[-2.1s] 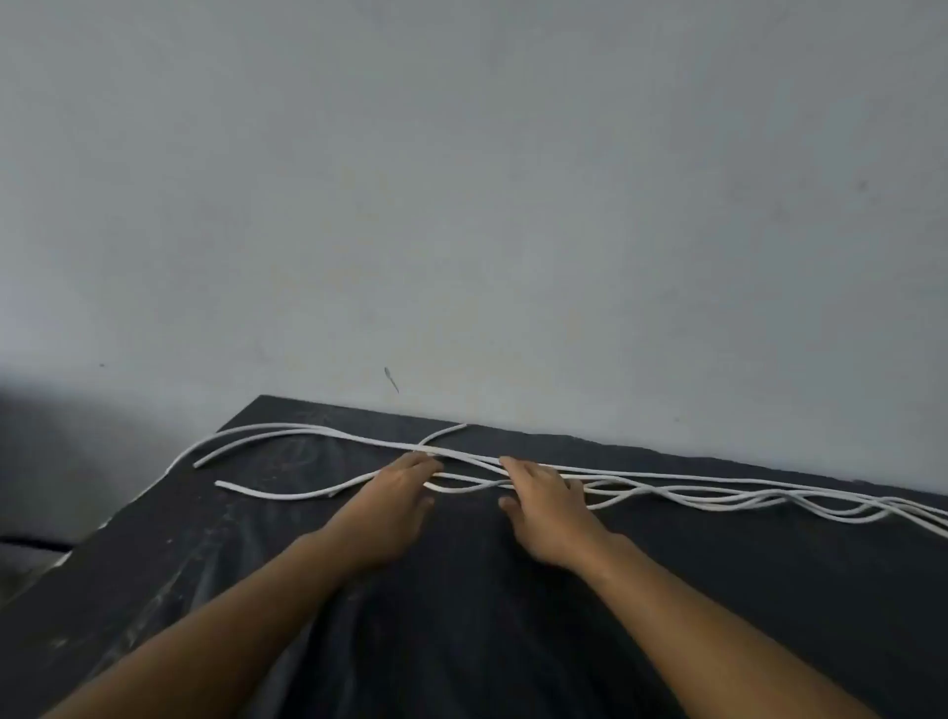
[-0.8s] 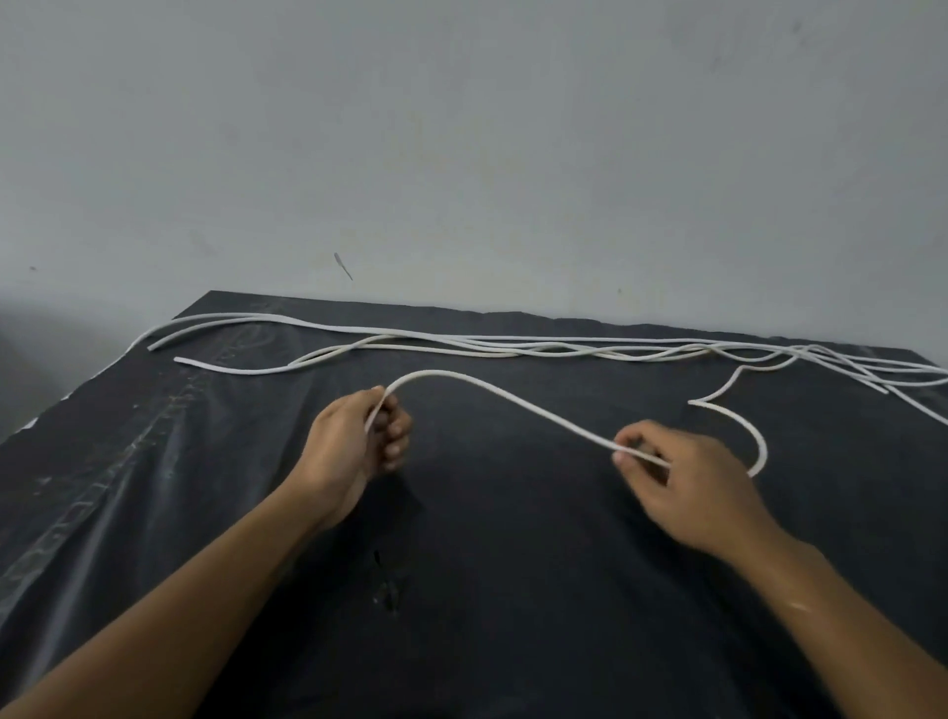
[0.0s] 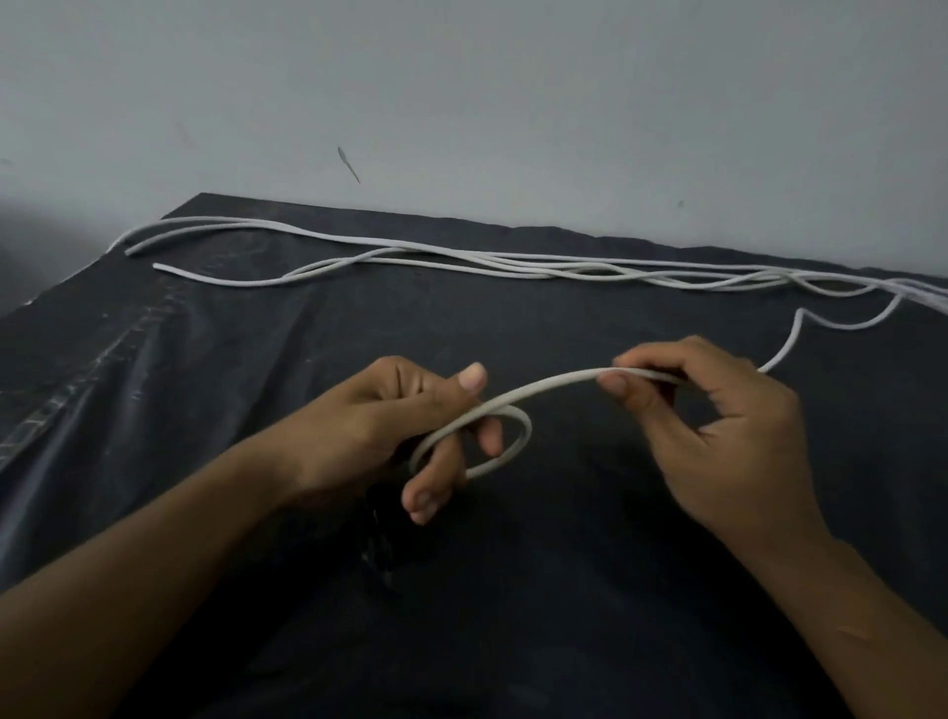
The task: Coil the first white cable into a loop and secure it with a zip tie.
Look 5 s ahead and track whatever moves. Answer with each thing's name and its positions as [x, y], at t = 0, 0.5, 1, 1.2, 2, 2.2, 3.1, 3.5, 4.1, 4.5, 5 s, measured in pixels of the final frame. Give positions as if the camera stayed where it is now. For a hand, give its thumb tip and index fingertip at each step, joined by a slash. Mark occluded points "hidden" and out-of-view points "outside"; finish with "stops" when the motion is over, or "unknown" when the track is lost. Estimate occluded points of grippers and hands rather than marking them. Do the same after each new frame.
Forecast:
white cable: [570, 379] [559, 409] [487, 472] [540, 424] [511, 319] [475, 342] [546, 404] [542, 395] [512, 385] [486, 376] [541, 436]
left hand: [486, 365]/[471, 477] [430, 310]/[458, 341] [503, 386]/[531, 431] [523, 407]/[552, 479] [443, 327]/[453, 351] [432, 327]/[467, 347] [511, 390]/[558, 448] [507, 403]/[560, 428] [456, 346]/[488, 356] [468, 353]/[516, 348] [537, 451]/[550, 502]
right hand: [609, 375]/[615, 373] [624, 434]/[621, 433] [512, 462]/[506, 434] [547, 423]/[572, 405] [643, 415]/[642, 414] [570, 471]/[563, 470] [626, 386]/[636, 374] [681, 389]/[686, 379] [588, 470]/[565, 453] [530, 494]/[490, 480] [601, 414]/[615, 404]

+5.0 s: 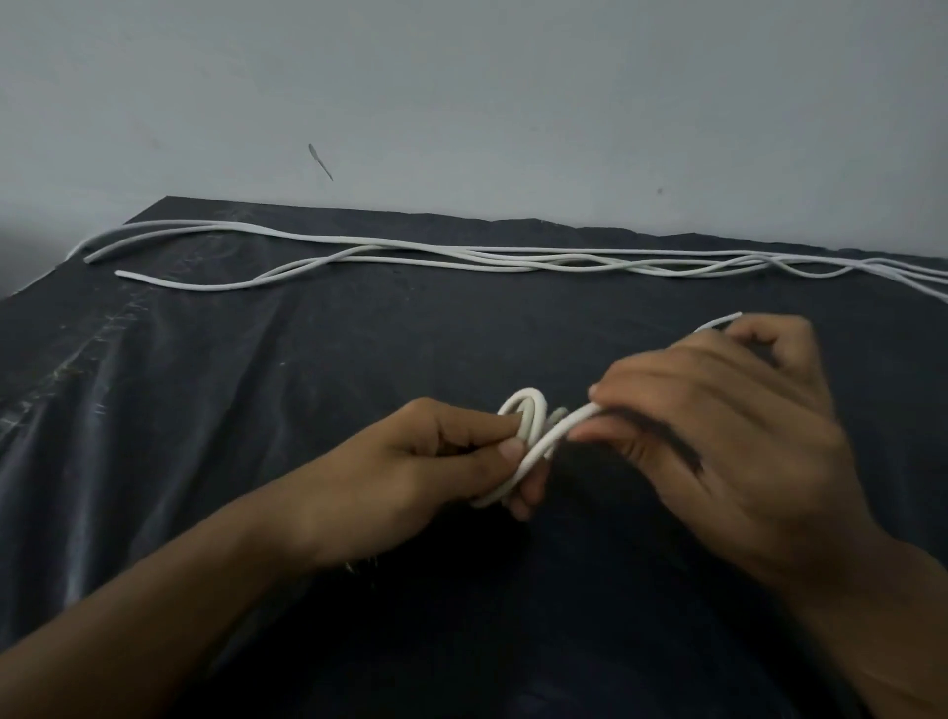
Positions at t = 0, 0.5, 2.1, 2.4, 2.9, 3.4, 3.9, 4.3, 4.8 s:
white cable: [529, 430] [538, 420] [514, 385] [490, 368] [535, 388] [521, 444] [537, 421] [557, 452] [745, 471]
left hand: [522, 444]/[539, 498] [501, 392]/[568, 396] unknown
right hand: [587, 403]/[601, 392] [650, 368]/[615, 334] [605, 378]/[558, 371] [557, 384]/[498, 391] [581, 376]/[534, 369] [552, 405]/[541, 335] [576, 397]/[578, 313] [574, 415]/[568, 331] [856, 376]/[828, 321]

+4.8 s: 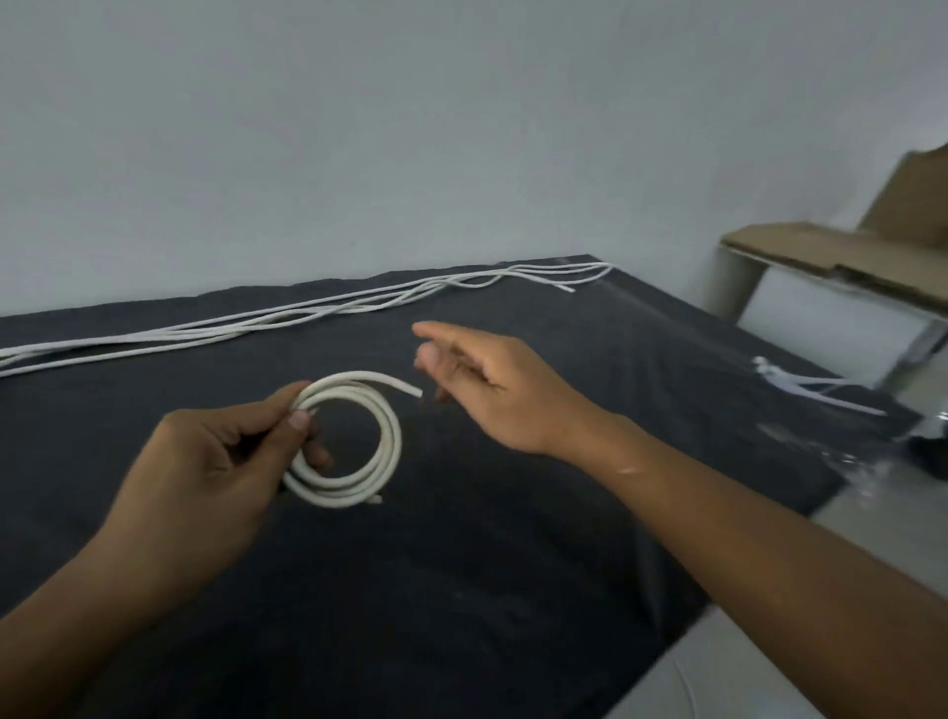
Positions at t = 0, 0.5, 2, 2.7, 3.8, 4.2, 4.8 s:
white cable: [344, 440] [590, 440] [273, 440] [216, 482] [190, 475] [191, 482] [188, 491]
white zip tie: hidden [780, 374] [411, 336] [234, 417] [222, 431] [208, 426] [196, 444]
left hand: [303, 418]/[334, 412] [553, 411]/[586, 416] [233, 414]/[261, 400] [189, 458]/[219, 423] [170, 436]/[186, 384] [177, 439]/[202, 388] [177, 442]/[205, 402]
right hand: [421, 354]/[414, 322] [782, 397]/[779, 377] [422, 324]/[422, 321] [222, 437]/[190, 422] [225, 407]/[220, 358] [215, 427]/[207, 400] [209, 446]/[193, 407]

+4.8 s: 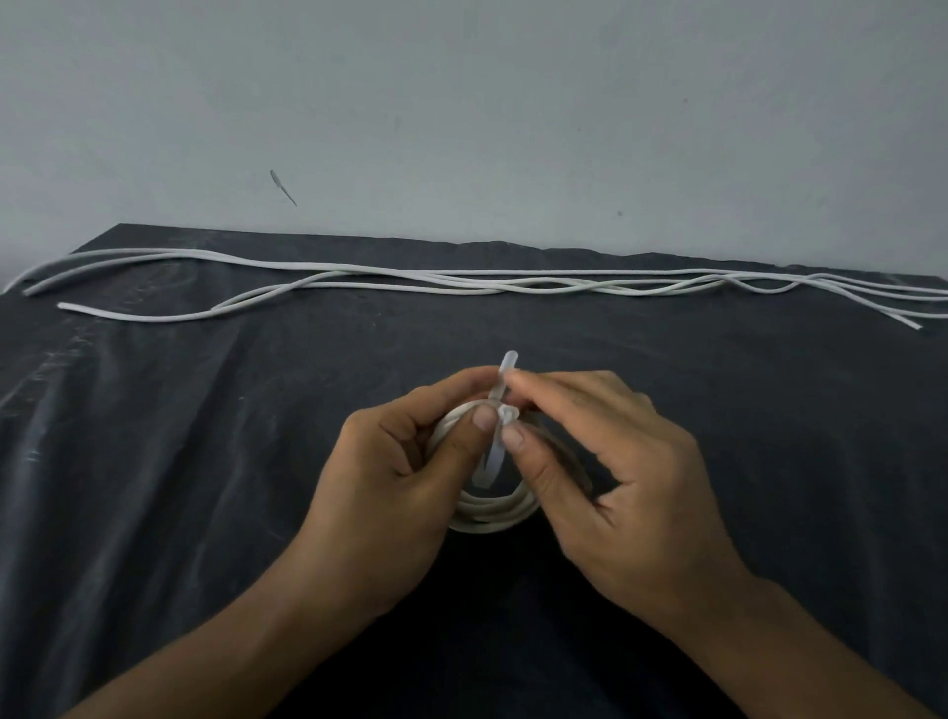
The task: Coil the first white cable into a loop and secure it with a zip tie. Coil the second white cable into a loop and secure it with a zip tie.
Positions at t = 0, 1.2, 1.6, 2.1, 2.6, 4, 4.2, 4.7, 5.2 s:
white cable: [486, 474] [507, 482] [518, 488] [526, 480] [543, 451] outside outside hidden hidden
white zip tie: [501, 422] [519, 429] [526, 446] [555, 377] [516, 341] outside hidden hidden hidden
white cable: [489, 285] [489, 285] [489, 285] [489, 285] [489, 285] [489, 285] [489, 285] [489, 285] [407, 277]
left hand: [490, 418]/[516, 377] [511, 419]/[550, 378] [528, 426]/[563, 395] [537, 412]/[563, 368] [509, 388]/[551, 365] [522, 455]/[551, 423] [499, 407]/[519, 385] [188, 336]/[205, 318] [171, 273]/[185, 300]
right hand: [511, 429]/[504, 379] [536, 413]/[531, 388] [537, 402]/[520, 402] [551, 381]/[527, 371] [541, 416]/[524, 358] outside [858, 376]/[849, 359] [397, 338]/[396, 327] [263, 311]/[252, 281]

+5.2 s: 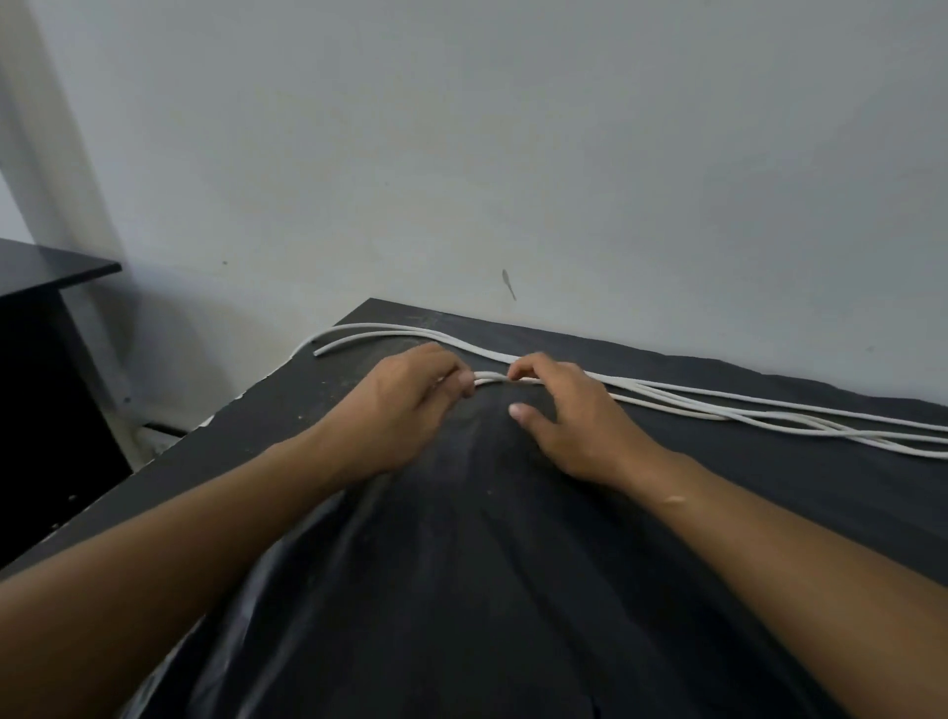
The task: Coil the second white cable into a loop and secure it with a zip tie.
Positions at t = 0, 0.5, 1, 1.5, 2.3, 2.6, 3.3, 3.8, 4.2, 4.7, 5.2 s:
white cable: [637, 390] [732, 408] [727, 634] [793, 554] [826, 526] [714, 611] [758, 601] [735, 556] [636, 567] [720, 627] [691, 586]
left hand: [465, 369]/[467, 393] [460, 338]/[463, 339] [634, 485]/[688, 494] [845, 658]/outside [808, 612]/[836, 704] [711, 518]/[743, 575] [832, 655]/outside [859, 707]/outside [678, 504]/[721, 521] [823, 652]/outside [806, 608]/[880, 670]
right hand: [512, 407]/[505, 377] [774, 433]/[776, 437] [873, 695]/[826, 683] outside/[938, 610] outside [880, 699]/[845, 687] [914, 667]/[928, 649] outside outside [901, 708]/[913, 685] [913, 621]/[875, 583]

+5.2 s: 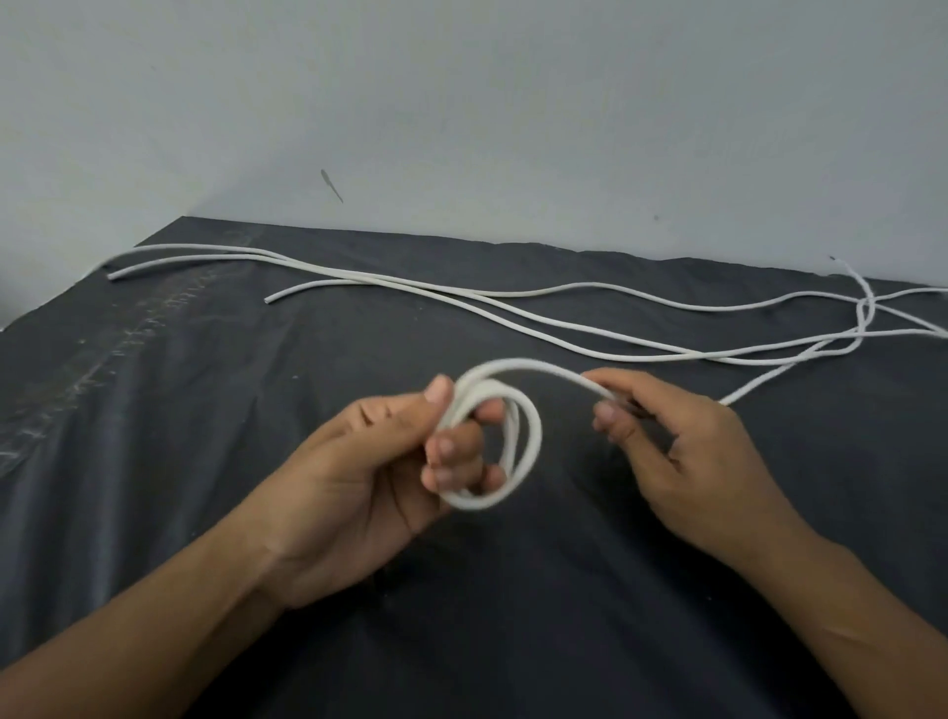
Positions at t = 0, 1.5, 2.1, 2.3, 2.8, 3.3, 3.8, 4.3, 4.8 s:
white cable: [492, 430] [493, 466] [430, 390] [433, 389] [533, 498] [458, 391] [466, 407] [534, 508] [476, 423]
left hand: [456, 386]/[512, 420] [472, 400]/[541, 455] [407, 348]/[461, 372] [435, 373]/[457, 434] [514, 452]/[530, 549] [412, 354]/[477, 359] [473, 405]/[494, 451] [506, 467]/[540, 528] [432, 356]/[482, 414]
right hand: [597, 402]/[579, 382] [626, 381]/[641, 383] [480, 526]/[464, 508] [522, 485]/[494, 465] [586, 405]/[588, 390] [565, 446]/[529, 401] [495, 506]/[483, 502] [574, 412]/[565, 405] [548, 430]/[509, 449]

